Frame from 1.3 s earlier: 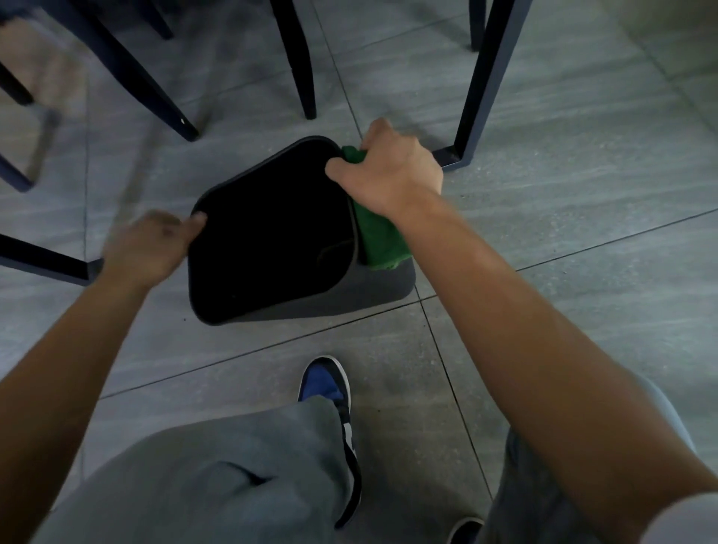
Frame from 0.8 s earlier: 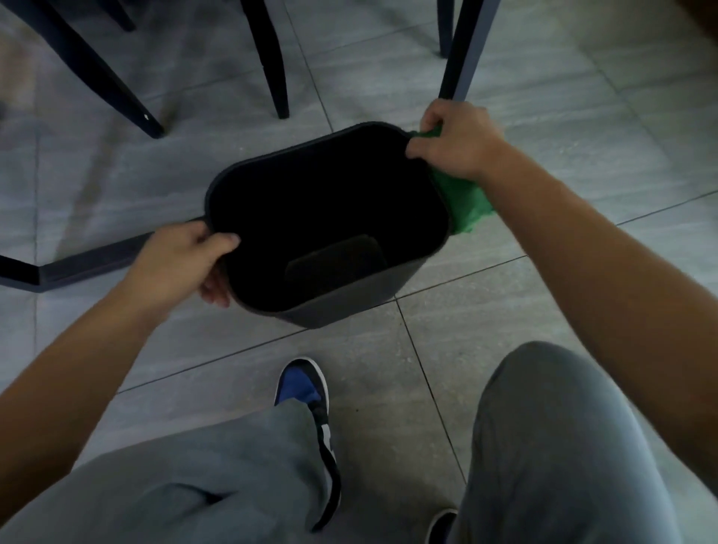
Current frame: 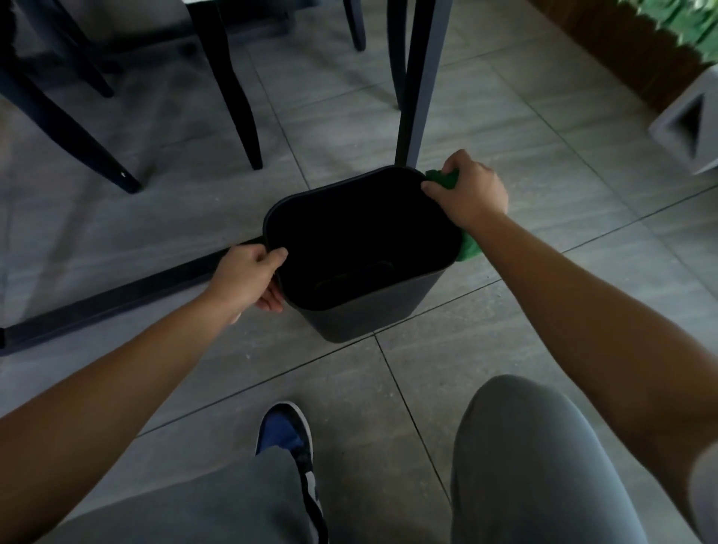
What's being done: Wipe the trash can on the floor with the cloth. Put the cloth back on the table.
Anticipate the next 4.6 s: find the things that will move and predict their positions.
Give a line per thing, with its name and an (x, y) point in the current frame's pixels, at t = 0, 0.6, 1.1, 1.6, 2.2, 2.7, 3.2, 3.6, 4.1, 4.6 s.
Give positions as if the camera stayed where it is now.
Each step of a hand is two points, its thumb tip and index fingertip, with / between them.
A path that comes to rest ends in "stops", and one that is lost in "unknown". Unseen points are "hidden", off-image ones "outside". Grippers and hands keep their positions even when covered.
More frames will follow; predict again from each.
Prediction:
dark gray trash can: (362, 252) (386, 283) stops
green cleaning cloth: (461, 230) (412, 202) (402, 273) (413, 257) (382, 234) (371, 228) (329, 187) outside hidden hidden
left hand: (284, 249)/(275, 274) (345, 153)/(362, 185) (378, 207)/(382, 235) (349, 165)/(358, 195) (281, 169)/(341, 203) (308, 177)/(350, 199) (314, 122)/(323, 137) outside unknown
right hand: (426, 181)/(447, 175) (446, 101)/(424, 133) (421, 173)/(394, 187) (442, 215)/(402, 221) (414, 254)/(397, 209) (426, 246)/(414, 190) (380, 252)/(358, 240) outside/(469, 22) unknown

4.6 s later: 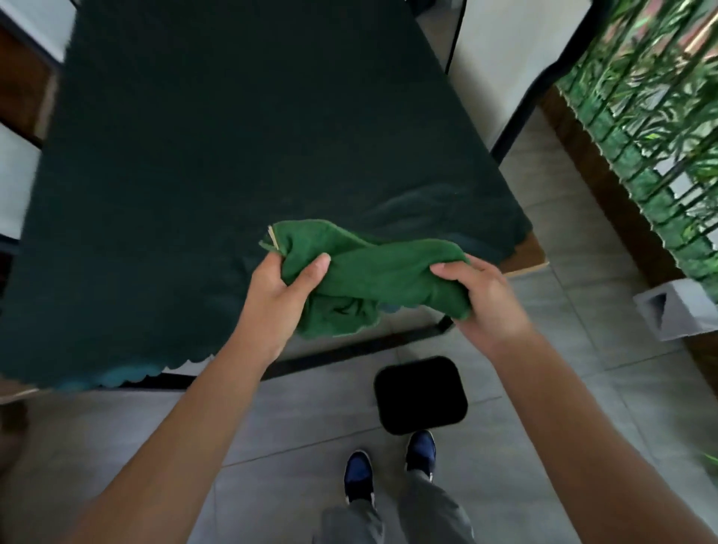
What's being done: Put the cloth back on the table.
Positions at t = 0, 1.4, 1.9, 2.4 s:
green cleaning cloth: (365, 275) (328, 218) (324, 235) (328, 236)
left hand: (323, 260)/(323, 248) (280, 215)/(280, 217) (274, 230)/(244, 212) (316, 261)/(300, 240)
right hand: (431, 269)/(416, 255) (375, 201)/(379, 194) (381, 222)/(385, 198) (359, 238)/(365, 226)

